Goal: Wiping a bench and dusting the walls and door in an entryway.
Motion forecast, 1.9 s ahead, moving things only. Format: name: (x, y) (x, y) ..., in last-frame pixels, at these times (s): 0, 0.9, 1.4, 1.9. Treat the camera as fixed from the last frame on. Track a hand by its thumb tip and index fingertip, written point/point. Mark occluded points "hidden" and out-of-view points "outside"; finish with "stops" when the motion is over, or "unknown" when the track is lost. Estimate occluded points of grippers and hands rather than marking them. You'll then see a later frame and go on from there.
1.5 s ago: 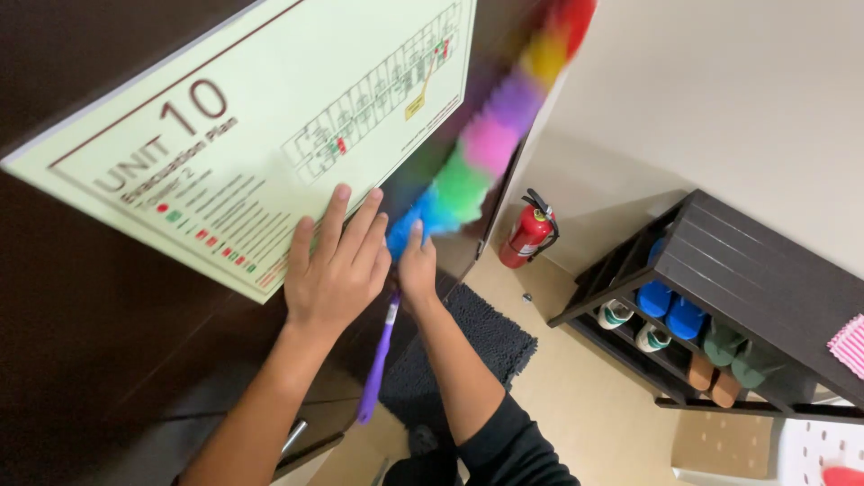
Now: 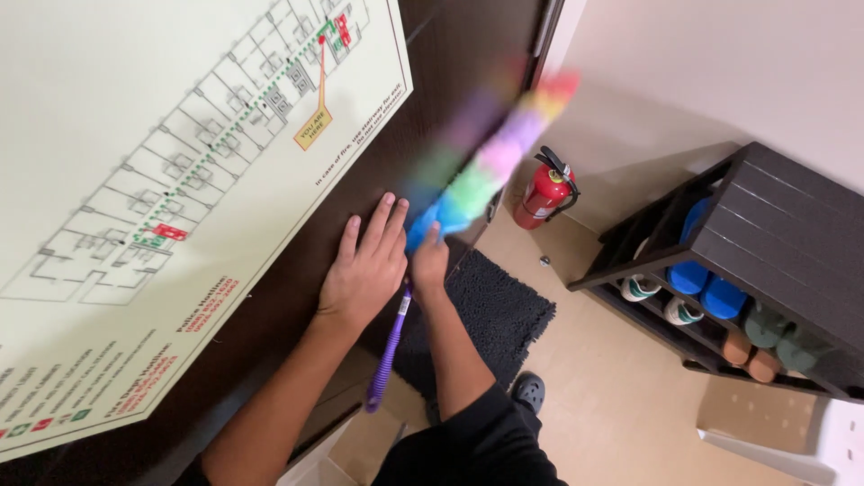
rainbow feather duster: (466, 196) (502, 334) (331, 295) (307, 356)
left hand: (398, 249)/(390, 225) (358, 462)/(324, 435) outside (273, 442)/(167, 468)
right hand: (435, 226)/(412, 238) (535, 342)/(525, 318) (422, 270)/(408, 244) (363, 323)/(373, 308)

